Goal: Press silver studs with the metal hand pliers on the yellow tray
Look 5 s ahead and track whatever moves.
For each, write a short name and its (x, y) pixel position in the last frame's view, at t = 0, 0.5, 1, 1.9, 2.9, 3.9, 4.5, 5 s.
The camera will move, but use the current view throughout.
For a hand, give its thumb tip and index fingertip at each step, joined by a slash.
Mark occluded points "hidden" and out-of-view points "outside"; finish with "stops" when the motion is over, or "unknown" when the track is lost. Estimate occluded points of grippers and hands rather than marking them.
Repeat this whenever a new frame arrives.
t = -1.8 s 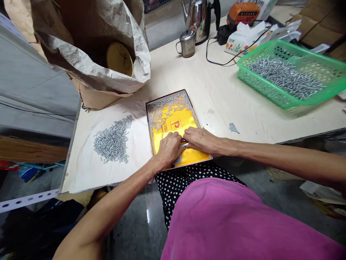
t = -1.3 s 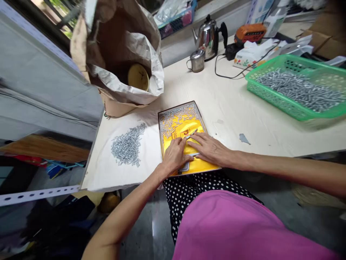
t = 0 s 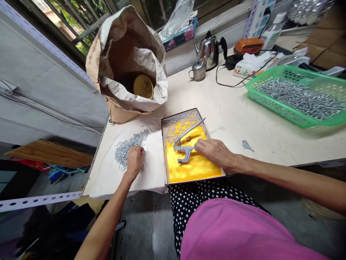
metal hand pliers: (187, 144) (184, 157) (184, 156) (185, 157) (185, 157) (192, 158) (194, 159) (183, 157)
small silver stud: (143, 150) (169, 156) (178, 168) (181, 168) (182, 168) hidden hidden hidden
left hand: (143, 151)/(145, 153) (174, 156)/(170, 156) (176, 169)/(179, 172) (183, 166)/(181, 170) (186, 167)/(183, 172) (194, 165)/(190, 150) (196, 161)/(194, 160) (152, 156)/(153, 154)
right hand: (197, 148)/(197, 151) (193, 160)/(194, 158) (196, 156)/(195, 158) (198, 158)/(196, 161) (197, 160)/(194, 160) (196, 161)/(194, 150) (197, 157)/(197, 158) (196, 155)/(195, 158)

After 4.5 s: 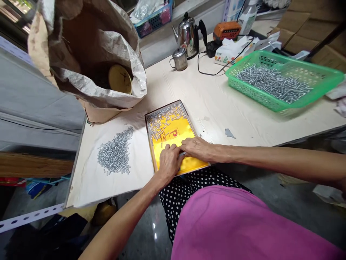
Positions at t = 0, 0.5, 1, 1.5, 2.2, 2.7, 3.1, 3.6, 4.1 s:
metal hand pliers: (182, 153) (170, 153) (171, 151) (172, 151) (172, 151) (172, 152) (173, 155) stops
left hand: (183, 155)/(181, 154) (138, 155)/(140, 154) (127, 153)/(130, 156) (168, 160)/(167, 164) (171, 159)/(168, 165) (173, 163)/(170, 167) (171, 166)/(170, 172) stops
right hand: (184, 151)/(184, 152) (183, 149)/(182, 152) (185, 149)/(184, 153) (183, 150)/(184, 151) (184, 149)/(183, 152) (182, 150)/(183, 150) (173, 136)/(174, 138) (173, 135)/(174, 137) (179, 150)/(174, 137)

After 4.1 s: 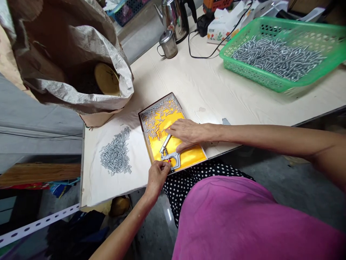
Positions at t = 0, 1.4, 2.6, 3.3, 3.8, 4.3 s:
metal hand pliers: (172, 152) (180, 150) (168, 148) (163, 136) (170, 146) (170, 147)
small silver stud: hidden hidden hidden (147, 148) (167, 160) (168, 160)
left hand: (169, 163)/(169, 170) (182, 152)/(180, 149) (124, 149)/(128, 150) (146, 149)/(147, 150) (168, 158)/(167, 162) (168, 159)/(168, 164)
right hand: (175, 147)/(169, 134) (184, 148)/(184, 149) (180, 150)/(184, 152) (178, 135)/(178, 139) (183, 145)/(184, 147) (183, 145)/(184, 148)

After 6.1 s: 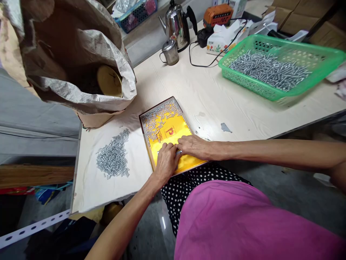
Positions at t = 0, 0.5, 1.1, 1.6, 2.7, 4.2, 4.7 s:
metal hand pliers: (180, 152) (171, 149) (166, 140) (170, 150) (170, 152) (173, 150) (170, 154)
small silver stud: hidden hidden hidden (151, 156) (168, 165) hidden hidden
left hand: (180, 152)/(179, 153) (183, 158)/(184, 159) (123, 156)/(126, 158) (149, 156)/(150, 158) (166, 164)/(168, 168) (178, 157)/(181, 155) (164, 161)/(162, 165)
right hand: (181, 149)/(179, 151) (177, 135)/(177, 136) (180, 141)/(178, 145) (184, 148)/(185, 152) (180, 155)/(170, 137) (180, 144)/(180, 140) (180, 157)/(182, 151)

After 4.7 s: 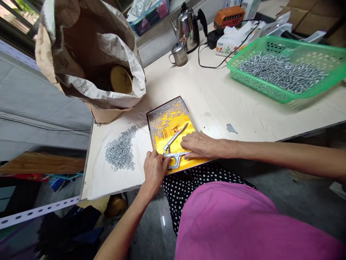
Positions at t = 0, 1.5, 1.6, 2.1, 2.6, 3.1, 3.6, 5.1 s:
small silver stud: hidden (162, 155) (169, 159) (170, 163) (171, 163) hidden hidden hidden
left hand: (168, 157)/(166, 161) (161, 155)/(161, 156) (168, 159)/(168, 161) (169, 162)/(170, 167) (169, 163)/(170, 170) (172, 161)/(171, 162) (182, 156)/(181, 142) (158, 149)/(159, 151)
right hand: (184, 154)/(186, 149) (185, 155)/(186, 154) (185, 155)/(186, 153) (185, 154)/(186, 153) (183, 156)/(175, 139) (183, 155)/(180, 143) (185, 152)/(183, 144) (188, 150)/(190, 155)

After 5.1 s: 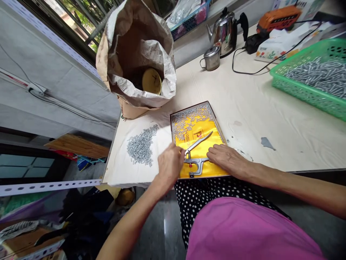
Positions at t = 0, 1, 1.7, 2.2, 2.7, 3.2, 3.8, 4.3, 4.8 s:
metal hand pliers: (196, 157) (196, 157) (195, 155) (196, 155) (196, 155) (196, 155) (196, 156) (201, 153) (205, 152)
small silver stud: hidden (157, 150) (190, 166) (191, 167) (191, 165) (191, 166) (192, 167) hidden hidden
left hand: (181, 150)/(181, 151) (157, 150)/(158, 151) (195, 165)/(189, 168) (194, 166)/(191, 171) (194, 167)/(190, 172) (193, 169)/(190, 173) (194, 168)/(191, 172) (203, 162)/(200, 147) (205, 154)/(203, 153)
right hand: (210, 156)/(212, 162) (211, 156)/(211, 161) (212, 157)/(210, 160) (212, 156)/(211, 160) (212, 157)/(210, 160) (211, 157)/(210, 160) (209, 160)/(202, 141) (209, 157)/(208, 147) (207, 151)/(207, 151)

